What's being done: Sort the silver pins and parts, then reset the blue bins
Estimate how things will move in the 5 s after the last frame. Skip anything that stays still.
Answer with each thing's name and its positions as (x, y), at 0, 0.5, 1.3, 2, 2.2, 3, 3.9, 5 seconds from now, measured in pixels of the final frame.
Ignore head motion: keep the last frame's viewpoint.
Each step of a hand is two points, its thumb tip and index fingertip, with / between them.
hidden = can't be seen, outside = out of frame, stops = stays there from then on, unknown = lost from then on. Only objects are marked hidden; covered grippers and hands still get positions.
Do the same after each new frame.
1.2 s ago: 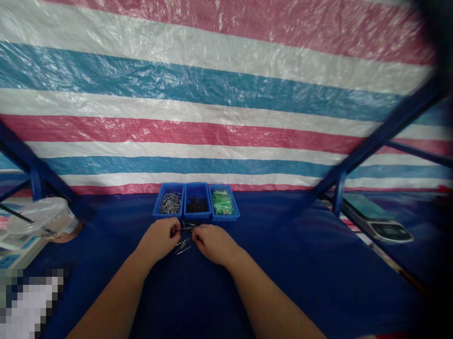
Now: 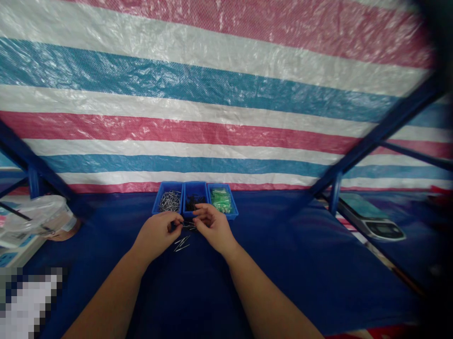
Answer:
left hand: (180, 227)/(184, 223) (176, 231)/(179, 231) (180, 226)/(180, 230) (177, 233)/(178, 230) (177, 232)/(178, 233) (181, 224)/(182, 227) (180, 230)/(182, 234) (180, 230)/(179, 233)
right hand: (196, 221)/(195, 210) (206, 235)/(201, 230) (201, 214)/(199, 202) (199, 217)/(199, 207) (201, 232)/(199, 231) (195, 219)/(194, 209) (197, 234)/(191, 229) (194, 235)/(192, 237)

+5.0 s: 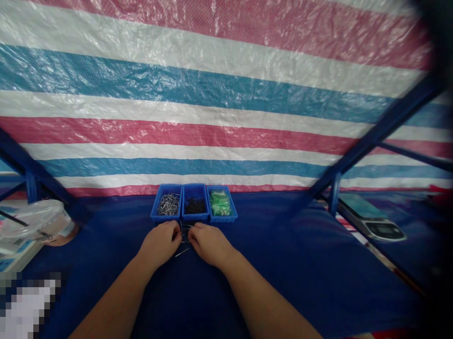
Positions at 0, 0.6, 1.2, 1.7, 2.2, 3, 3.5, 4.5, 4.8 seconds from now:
left hand: (179, 232)/(178, 236) (181, 233)/(182, 234) (189, 230)/(188, 231) (187, 236)/(191, 234) (183, 236)/(187, 236) (187, 236)/(187, 237) (187, 239)/(187, 240) (186, 234)/(190, 223) (186, 234)/(190, 227)
right hand: (194, 237)/(192, 239) (193, 219)/(194, 208) (193, 226)/(193, 224) (206, 229)/(205, 229) (207, 232)/(205, 233) (196, 229)/(196, 230) (196, 229)/(192, 223) (202, 231)/(202, 224) (199, 231)/(199, 226)

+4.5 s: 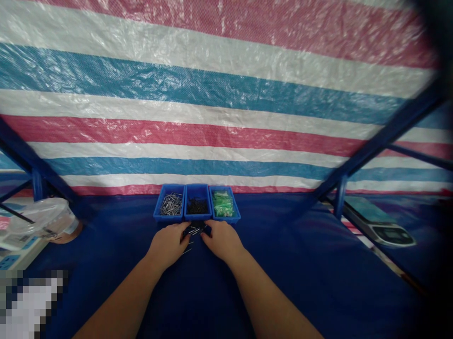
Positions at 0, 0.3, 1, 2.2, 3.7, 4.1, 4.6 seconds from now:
loose bunch of silver pins and black screws: (194, 233) (195, 234) (193, 239) (189, 251) stops
left hand: (189, 234)/(192, 223) (189, 235)/(192, 227) (188, 233)/(193, 229) (190, 228)/(192, 228) (182, 229)/(183, 231) (188, 228)/(189, 230) (187, 235)/(189, 234)
right hand: (204, 232)/(204, 224) (201, 232)/(202, 227) (201, 233)/(201, 229) (199, 226)/(195, 218) (201, 218)/(196, 216) (197, 226)/(192, 223) (200, 223)/(196, 214)

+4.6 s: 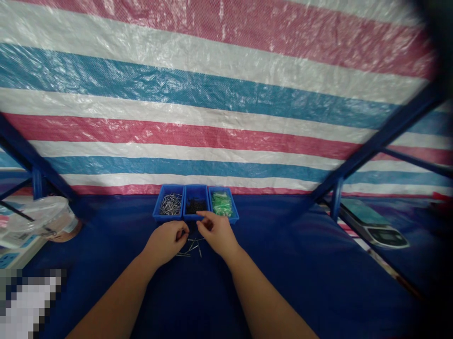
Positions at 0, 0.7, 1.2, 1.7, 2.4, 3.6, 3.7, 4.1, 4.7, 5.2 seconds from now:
left hand: (186, 235)/(188, 234) (180, 240)/(181, 237) (184, 237)/(187, 238) (183, 225)/(185, 228) (186, 223)/(189, 226) (177, 229)/(179, 229) (177, 229)/(178, 229) (177, 230)/(175, 231) (182, 225)/(183, 228) (187, 222)/(187, 224)
right hand: (199, 223)/(195, 214) (196, 242)/(191, 242) (196, 242)/(194, 240) (196, 236)/(193, 237) (194, 222)/(194, 223) (192, 231)/(190, 233) (192, 230)/(190, 232) (195, 218)/(193, 214) (191, 225)/(188, 223) (197, 217)/(200, 205)

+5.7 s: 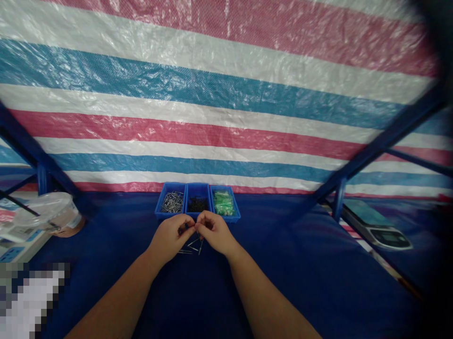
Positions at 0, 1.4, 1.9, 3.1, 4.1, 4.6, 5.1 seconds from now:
silver pin: hidden hidden hidden hidden (191, 222) (180, 212) hidden
silver pin: hidden hidden hidden hidden hidden (190, 238) (192, 225)
left hand: (195, 227)/(194, 228) (185, 228)/(187, 230) (183, 229)/(186, 223) (183, 229)/(187, 231) (186, 227)/(189, 226) (179, 213)/(181, 211) (190, 225)/(192, 227)
right hand: (196, 225)/(198, 227) (193, 224)/(192, 223) (196, 227)/(195, 224) (195, 227)/(193, 224) (201, 217)/(198, 216) (199, 232)/(199, 231) (196, 229)/(194, 229)

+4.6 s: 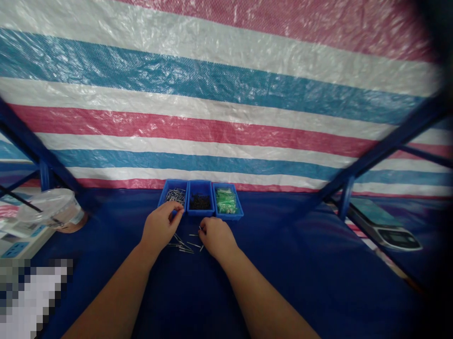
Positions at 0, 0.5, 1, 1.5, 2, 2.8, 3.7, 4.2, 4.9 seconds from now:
silver pin: (193, 235) (194, 223) (183, 205) hidden hidden hidden hidden hidden hidden
silver pin: hidden hidden (197, 231) (194, 225) (190, 206) hidden hidden hidden hidden
silver pin: hidden hidden (203, 244) (203, 244) (203, 244) (202, 246) (178, 207) hidden hidden
silver pin: hidden hidden hidden hidden (193, 245) (193, 245) (193, 245) (194, 228) hidden
left hand: (181, 210)/(184, 209) (193, 223)/(194, 225) (179, 207)/(178, 210) (186, 219)/(187, 218) (183, 212)/(181, 215) (189, 227)/(186, 229) (178, 209)/(176, 203) (190, 228)/(194, 228) (184, 222)/(187, 223)
right hand: (202, 230)/(202, 228) (199, 226)/(196, 226) (201, 227)/(198, 222) (200, 229)/(197, 227) (205, 226)/(204, 215) (209, 246)/(202, 239) (198, 247)/(198, 236) (201, 229)/(198, 228) (195, 227)/(195, 221)

